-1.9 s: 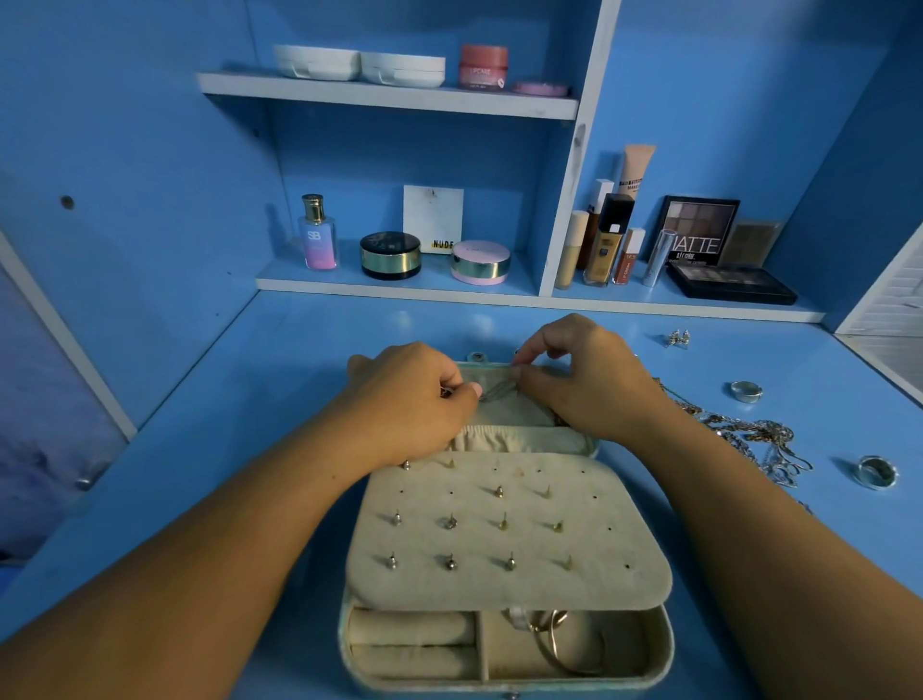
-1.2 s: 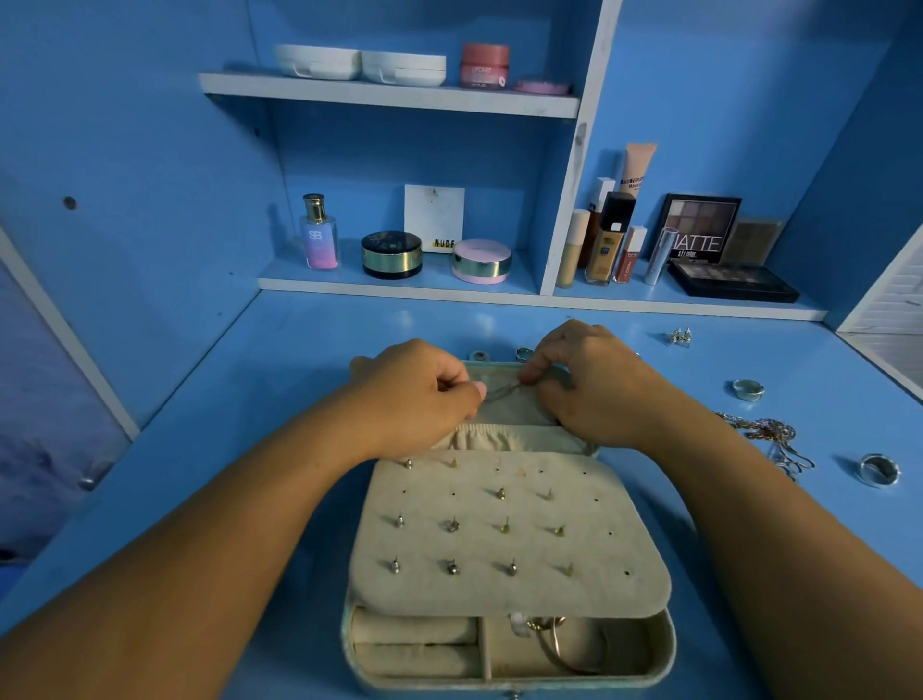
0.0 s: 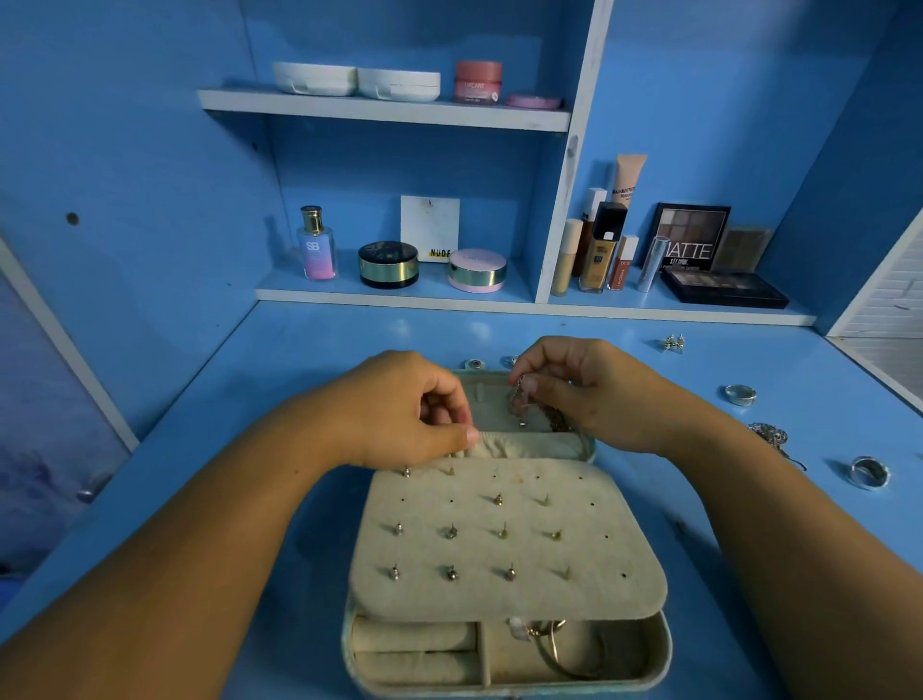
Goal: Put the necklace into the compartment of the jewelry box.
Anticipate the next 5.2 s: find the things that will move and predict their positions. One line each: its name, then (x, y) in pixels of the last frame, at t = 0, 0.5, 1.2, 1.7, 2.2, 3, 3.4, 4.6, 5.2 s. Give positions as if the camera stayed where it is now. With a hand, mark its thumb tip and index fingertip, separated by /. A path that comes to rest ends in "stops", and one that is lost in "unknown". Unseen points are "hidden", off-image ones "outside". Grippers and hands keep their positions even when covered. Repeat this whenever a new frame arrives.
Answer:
gold pendant necklace: (670, 401) (670, 401) (670, 401) (670, 401) (657, 396) (571, 342) (502, 357) (503, 358) (530, 344)
left hand: (480, 435)/(470, 436) (477, 423)/(469, 433) (478, 424)/(470, 432) (483, 433)/(483, 342) (481, 430)/(480, 352) (483, 424)/(482, 353) (523, 398)/(535, 361) (482, 314)/(480, 329) (477, 329)/(476, 340)
right hand: (521, 380)/(509, 386) (526, 406)/(500, 412) (511, 431)/(511, 435) (603, 343)/(599, 353) (642, 383)/(644, 386) (574, 285)/(577, 276) (510, 338)/(506, 330) (512, 367)/(490, 364) (529, 322)/(514, 330)

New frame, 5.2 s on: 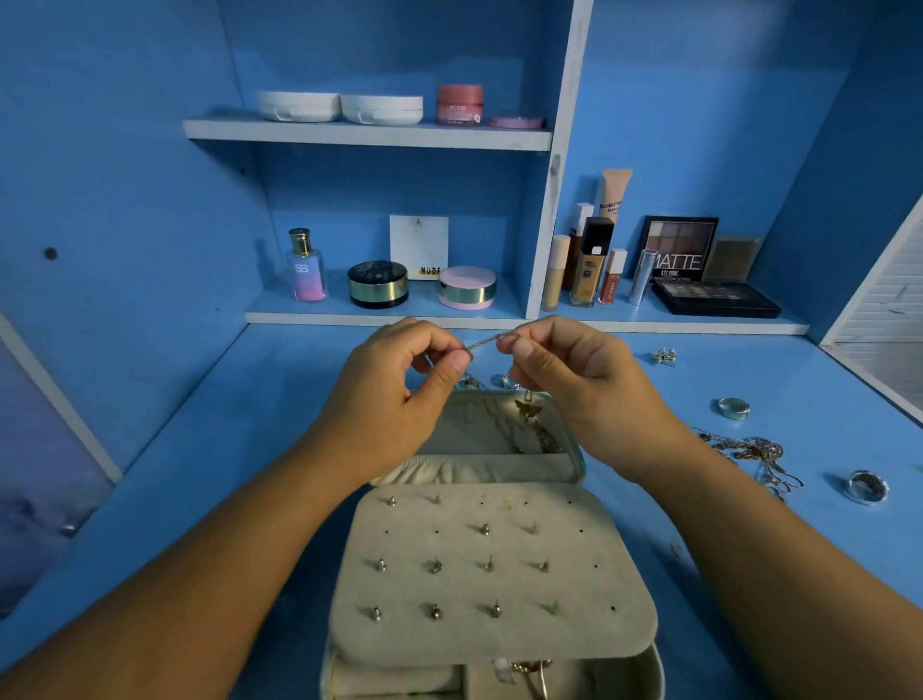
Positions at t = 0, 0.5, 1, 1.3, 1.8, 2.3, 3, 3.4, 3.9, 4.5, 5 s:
gold pendant necklace: (512, 368) (480, 375) (502, 404) (503, 386) (486, 375) (465, 401) (461, 397) (457, 403) (461, 409) (462, 414) (463, 419)
left hand: (462, 351)/(462, 362) (468, 337)/(471, 332) (488, 400)/(514, 384) (511, 392)/(523, 401) (454, 372)/(455, 408) (435, 386)/(398, 422) (429, 375)/(400, 415) (426, 383)/(396, 418) (430, 393)/(397, 427) (449, 421)/(405, 452) (458, 401)/(444, 441)
right hand: (513, 344)/(498, 352) (494, 357)/(493, 345) (496, 347)/(487, 357) (507, 334)/(500, 344) (515, 355)/(515, 372) (485, 384)/(493, 394) (476, 382)/(488, 393) (469, 390)/(490, 382) (487, 395)/(474, 390) (485, 412)/(454, 399) (449, 436)/(442, 426)

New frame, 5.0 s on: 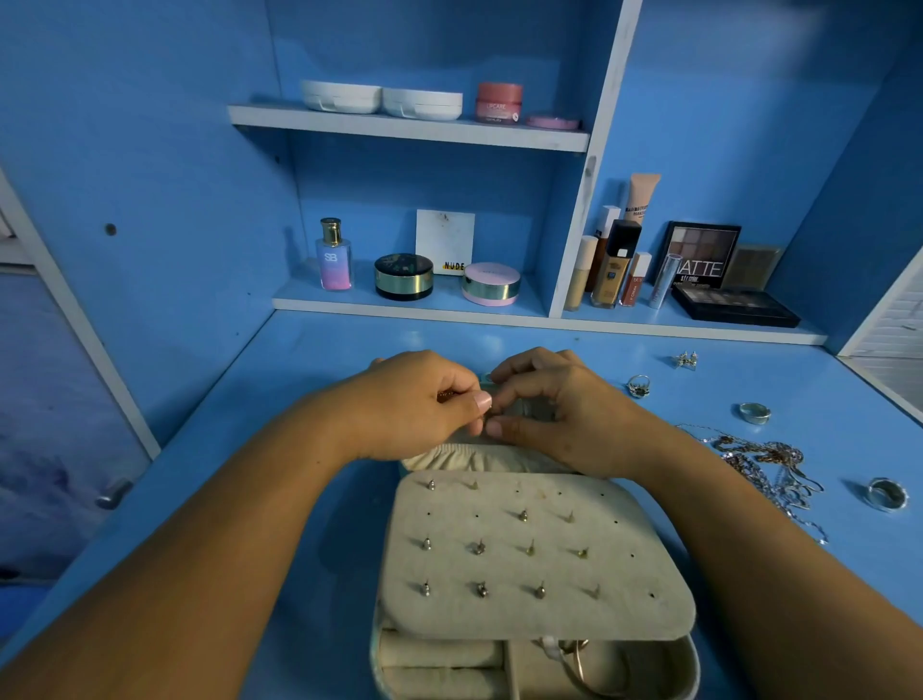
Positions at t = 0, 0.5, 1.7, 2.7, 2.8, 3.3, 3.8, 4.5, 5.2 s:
gold pendant necklace: (494, 410) (494, 415) hidden (501, 424) (499, 423) (504, 424) stops
left hand: (491, 391)/(476, 431) (477, 388)/(461, 431) (512, 401)/(505, 445) (475, 446)/(476, 445) (474, 443)/(477, 441) (475, 445)/(476, 444) (479, 443)/(472, 438) (457, 427)/(455, 368) (454, 428)/(455, 370)
right hand: (482, 426)/(474, 416) (506, 402)/(514, 416) (497, 434)/(480, 417) (522, 410)/(495, 402) (528, 409)/(492, 403) (506, 446)/(483, 441) (505, 424)/(498, 432) (696, 402)/(684, 403) (681, 399)/(680, 403)

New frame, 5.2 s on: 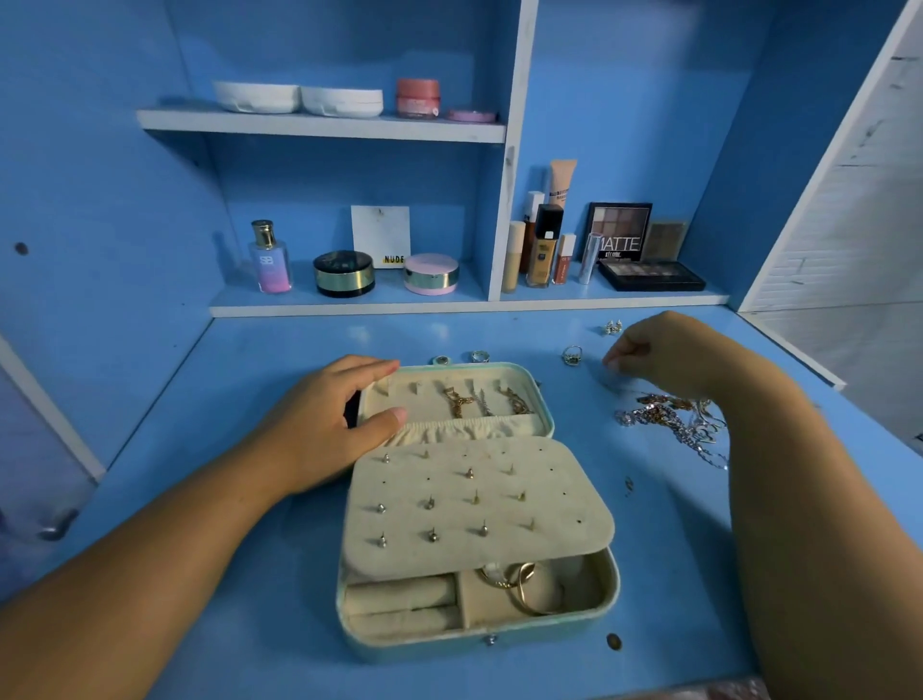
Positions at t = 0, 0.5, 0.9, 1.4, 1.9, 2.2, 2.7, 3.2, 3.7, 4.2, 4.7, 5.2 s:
thin gold necklace: (672, 413) (633, 405) (603, 398) (591, 391) (605, 358) (594, 280) (448, 351) (460, 375) (390, 398) (401, 392) (414, 359) (419, 329)
fine silver chain: hidden hidden (576, 383) (572, 383) (583, 383) (586, 336) (473, 376) (471, 361) (547, 320) (552, 379) hidden hidden
chunky metal chain: (666, 421) (633, 418) (609, 415) (598, 408) (598, 408) (598, 408) (598, 408) (598, 408) (598, 408) (598, 408) hidden hidden
left hand: (405, 411)/(403, 358) (411, 416)/(406, 361) (410, 416)/(406, 359) (412, 418)/(408, 357) (414, 418)/(408, 361) (411, 417)/(408, 361) (424, 391)/(430, 354) (418, 374)/(428, 384) (405, 362)/(411, 370) (410, 371)/(420, 366) (410, 356)/(418, 349) (387, 339)/(390, 347)
right hand: (608, 363)/(607, 366) (599, 423)/(617, 381) (633, 366)/(595, 359) (603, 387)/(602, 394) (625, 326)/(612, 324) (614, 215)/(596, 202) (456, 312)/(437, 294) (478, 319)/(466, 309) (583, 242)/(580, 221) (542, 354)/(531, 351) (413, 397)/(403, 382) (455, 321)/(451, 334)

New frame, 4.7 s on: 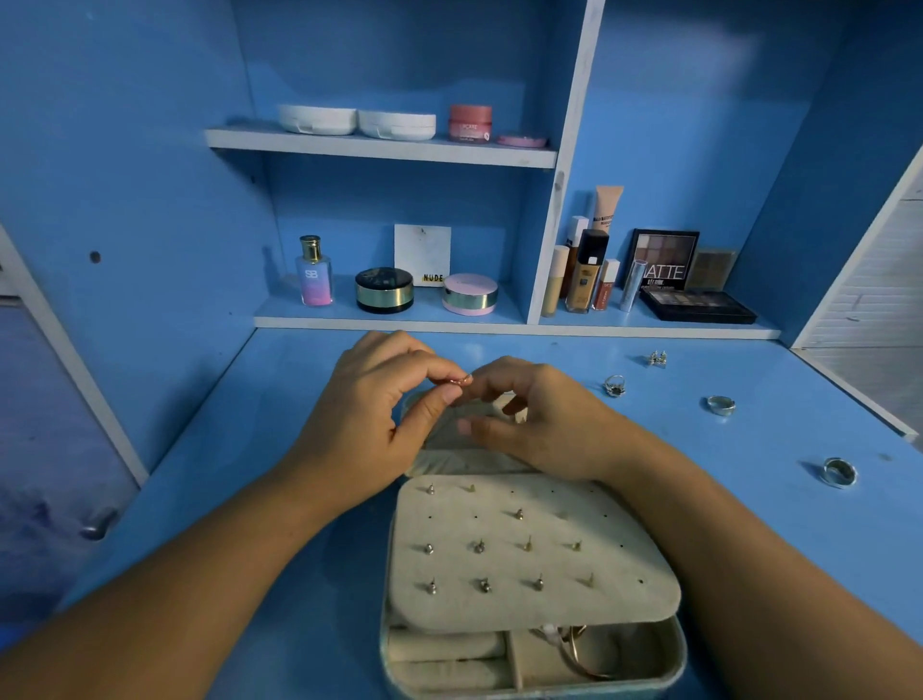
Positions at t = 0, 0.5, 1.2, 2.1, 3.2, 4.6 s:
thin gold necklace: (459, 382) (465, 352) (443, 418) (443, 413) (470, 431) (466, 417)
left hand: (455, 380)/(462, 373) (431, 361)/(433, 368) (416, 385)/(420, 388) (418, 376)/(425, 368) (445, 426)/(458, 411) (452, 416)/(462, 400)
right hand: (454, 421)/(444, 404) (501, 345)/(496, 359) (484, 395)/(468, 395) (485, 395)/(462, 396) (491, 414)/(499, 428) (472, 390)/(476, 391)

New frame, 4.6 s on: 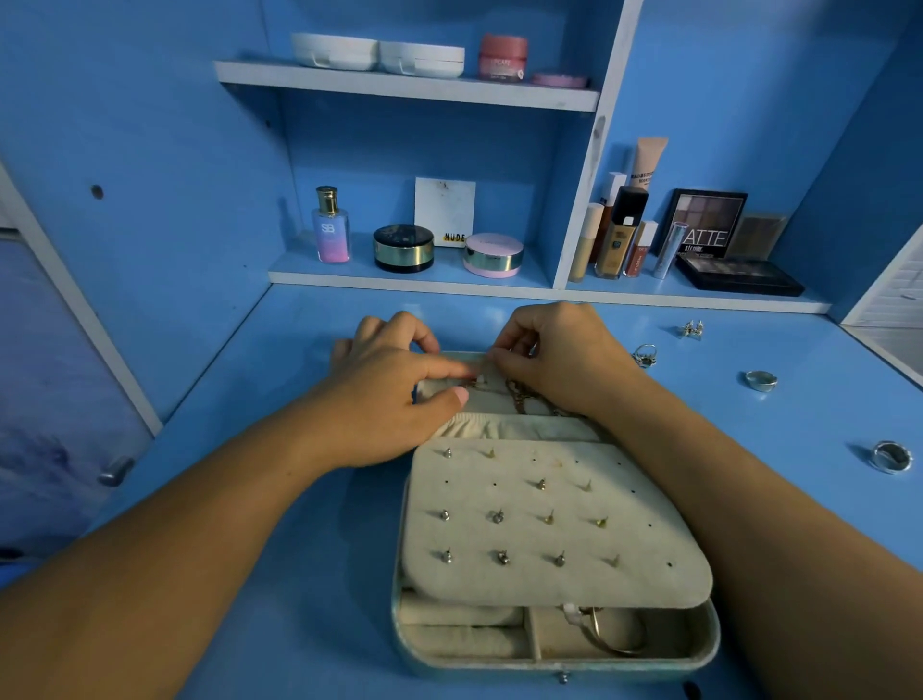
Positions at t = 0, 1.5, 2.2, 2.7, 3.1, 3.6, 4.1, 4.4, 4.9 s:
left hand: (472, 379)/(483, 363) (456, 388)/(475, 363) (461, 392)/(459, 338) stops
right hand: (493, 353)/(498, 355) (515, 379)/(529, 381) (518, 385)/(518, 396) (494, 384)/(490, 376) (503, 400)/(484, 399) (510, 392)/(506, 394) (643, 404)/(649, 399) (658, 385)/(680, 408) (655, 396)/(684, 415)

